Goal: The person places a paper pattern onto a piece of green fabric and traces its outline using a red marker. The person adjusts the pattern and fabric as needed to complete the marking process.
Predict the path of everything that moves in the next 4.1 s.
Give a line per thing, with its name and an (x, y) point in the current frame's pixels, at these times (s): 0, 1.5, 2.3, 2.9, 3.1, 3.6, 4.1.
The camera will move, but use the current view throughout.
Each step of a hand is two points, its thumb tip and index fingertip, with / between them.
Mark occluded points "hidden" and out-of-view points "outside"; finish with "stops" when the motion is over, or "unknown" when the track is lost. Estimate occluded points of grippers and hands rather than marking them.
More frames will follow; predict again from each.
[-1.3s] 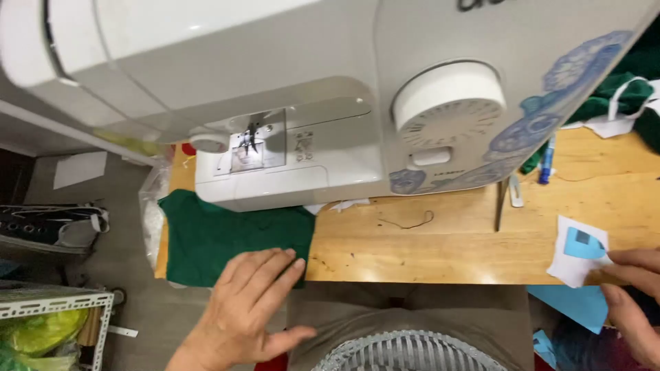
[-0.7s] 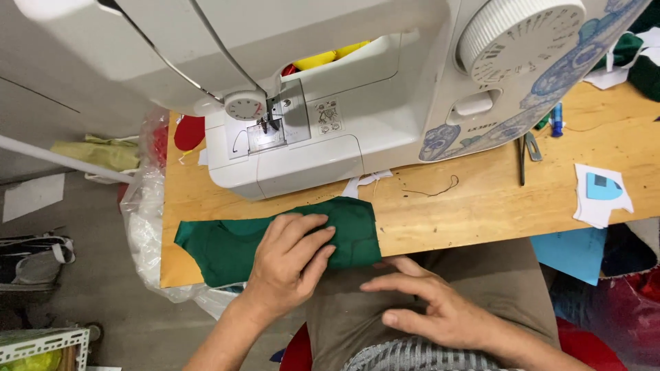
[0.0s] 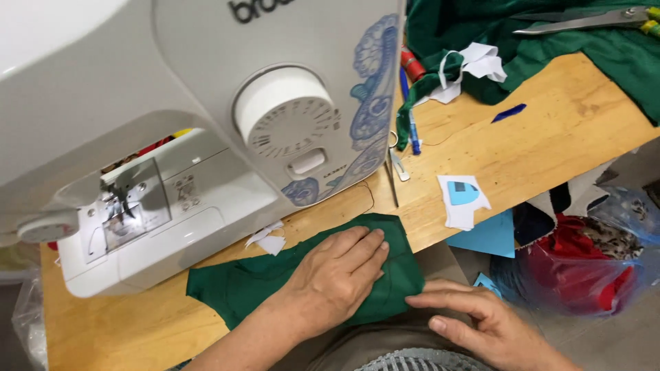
green fabric piece with traced outline: (307, 276) (386, 203) stops
small white fabric scrap: (462, 203) (499, 168) (502, 167) stops
left hand: (383, 269)/(384, 247) (474, 194)/(482, 159) (479, 189)/(489, 159) (482, 190)/(479, 165) (483, 197)/(479, 173) (475, 215)/(477, 195) (484, 219)/(481, 186)
right hand: (431, 318)/(406, 301) (504, 213)/(504, 178) (519, 200)/(515, 174) (535, 170)/(535, 160) (539, 155)/(540, 147) unknown

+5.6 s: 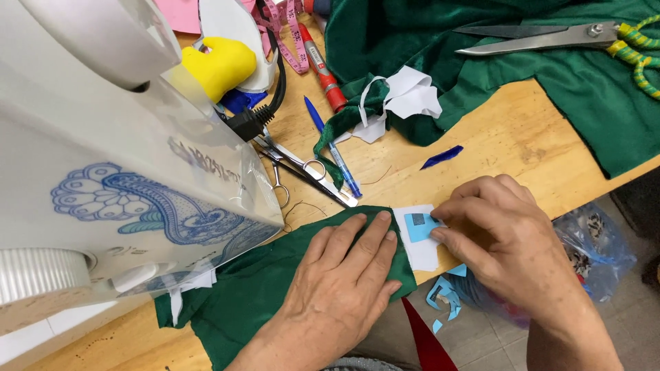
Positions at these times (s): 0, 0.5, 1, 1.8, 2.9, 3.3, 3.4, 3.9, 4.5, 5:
small blue paper template: (420, 226) (421, 225) (421, 226) (426, 223) (413, 229) (420, 219) (434, 223) (429, 234) (435, 226) (484, 262)
left hand: (399, 284)/(394, 236) (400, 284)/(403, 240) (405, 290)/(409, 244) (404, 293)/(408, 245) (404, 290)/(407, 247) (403, 291)/(405, 246) (403, 291)/(404, 245) (403, 286)/(387, 255) (392, 279)/(395, 257) (398, 284)/(405, 255)
right hand: (437, 233)/(436, 216) (420, 235)/(426, 213) (424, 236)/(431, 218) (437, 218)/(437, 219) (427, 224)/(419, 228) (429, 214)/(429, 218) (441, 220)/(440, 222) (442, 229)/(437, 233) (444, 219)/(442, 223) (495, 251)/(469, 252)

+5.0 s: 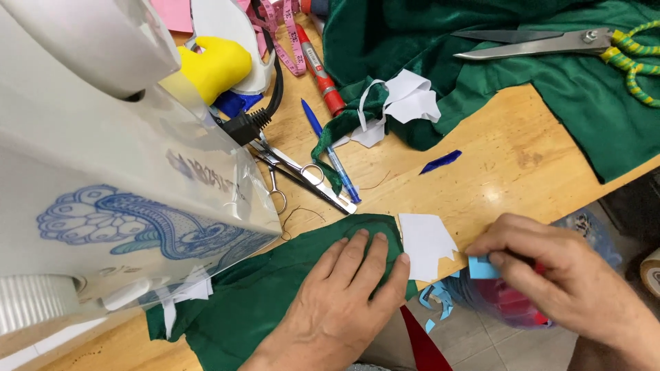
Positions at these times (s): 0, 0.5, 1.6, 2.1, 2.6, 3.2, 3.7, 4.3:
small white fabric scrap: (426, 244) (438, 250) (492, 256) (479, 272) (472, 270) (472, 270) (448, 257) (426, 246)
small blue paper template: (484, 266) (469, 320) (482, 190) stops
left hand: (399, 289)/(405, 259) (428, 226)/(425, 229) (471, 240)/(461, 237) (457, 258)/(447, 254) (450, 259)/(446, 255) (450, 250)/(447, 245) (428, 222)/(432, 214) (377, 284)/(385, 264)
right hand: (494, 254)/(468, 255) (485, 311)/(464, 305) (491, 256)/(519, 218) (480, 283)/(499, 255) (480, 274)/(488, 269) (473, 265)/(492, 253) (454, 247)/(466, 238) (445, 241)/(439, 239)

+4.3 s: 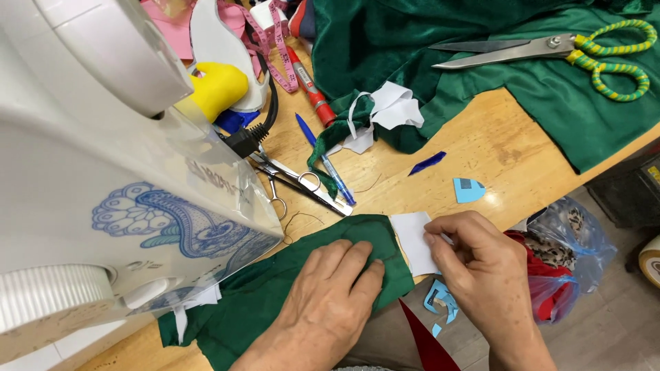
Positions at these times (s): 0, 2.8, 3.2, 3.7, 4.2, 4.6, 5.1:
red marker: (310, 88) (310, 88) (310, 88) (310, 88) (296, 73) (494, 60) (523, 332)
red marker cap: (292, 57) (292, 57) (292, 57) (292, 57) (335, 62) (384, 68) (438, 358)
left hand: (372, 281)/(379, 262) (380, 315)/(373, 280) (387, 327)/(379, 262) (381, 333)/(374, 284) (365, 325)/(362, 299) (348, 318)/(331, 275) (461, 361)/(410, 354)
right hand: (433, 237)/(428, 236) (555, 205)/(564, 192) (469, 201)/(478, 177) (430, 160)/(433, 155) (310, 94)/(299, 54) (516, 61)/(534, 62) (557, 346)/(509, 323)

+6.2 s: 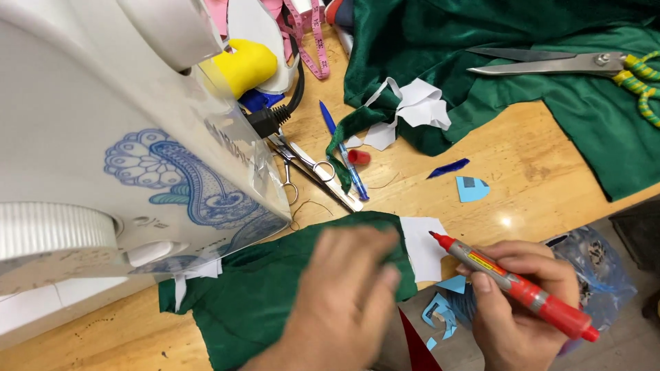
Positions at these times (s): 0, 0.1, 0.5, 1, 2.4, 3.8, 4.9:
red marker: (514, 286) (510, 285) (486, 281) (476, 273) (483, 270) outside outside
curved white paper pattern: (256, 26) (256, 26) (256, 26) (256, 26) (256, 26) (256, 26) (437, 113)
left hand: (391, 270)/(391, 242) (423, 299)/(414, 258) (424, 314)/(406, 252) (433, 317)/(409, 244) (436, 321)/(410, 247) (369, 305)/(361, 292) (415, 284)/(430, 237)
right hand: (476, 270)/(507, 268) (470, 268)/(506, 268) (449, 266)/(479, 263) (442, 261)/(474, 255) (449, 256)/(479, 254) (377, 18)/outside (577, 105)/outside

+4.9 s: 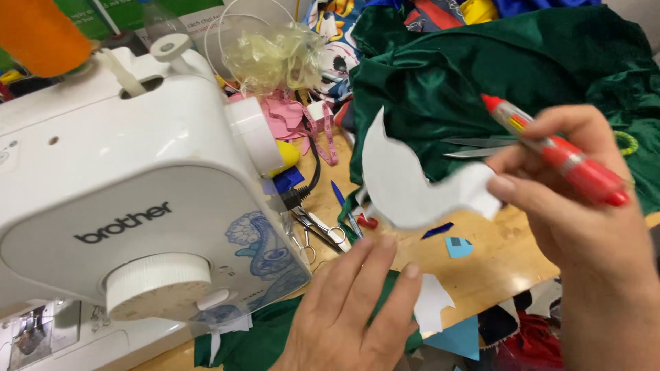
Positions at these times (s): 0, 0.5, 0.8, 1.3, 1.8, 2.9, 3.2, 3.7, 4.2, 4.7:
small white fabric scrap: (432, 302) (432, 302) (432, 302) (432, 302) (429, 306) (424, 293) stops
red marker: (555, 149) (575, 311) outside (498, 340) (468, 351) (456, 323) (453, 319) (455, 320) (460, 323) (459, 323)
curved white paper pattern: (410, 196) (388, 264) (376, 303) (355, 367) (369, 359) stops
left hand: (410, 316)/(415, 276) outside/(502, 368) unknown

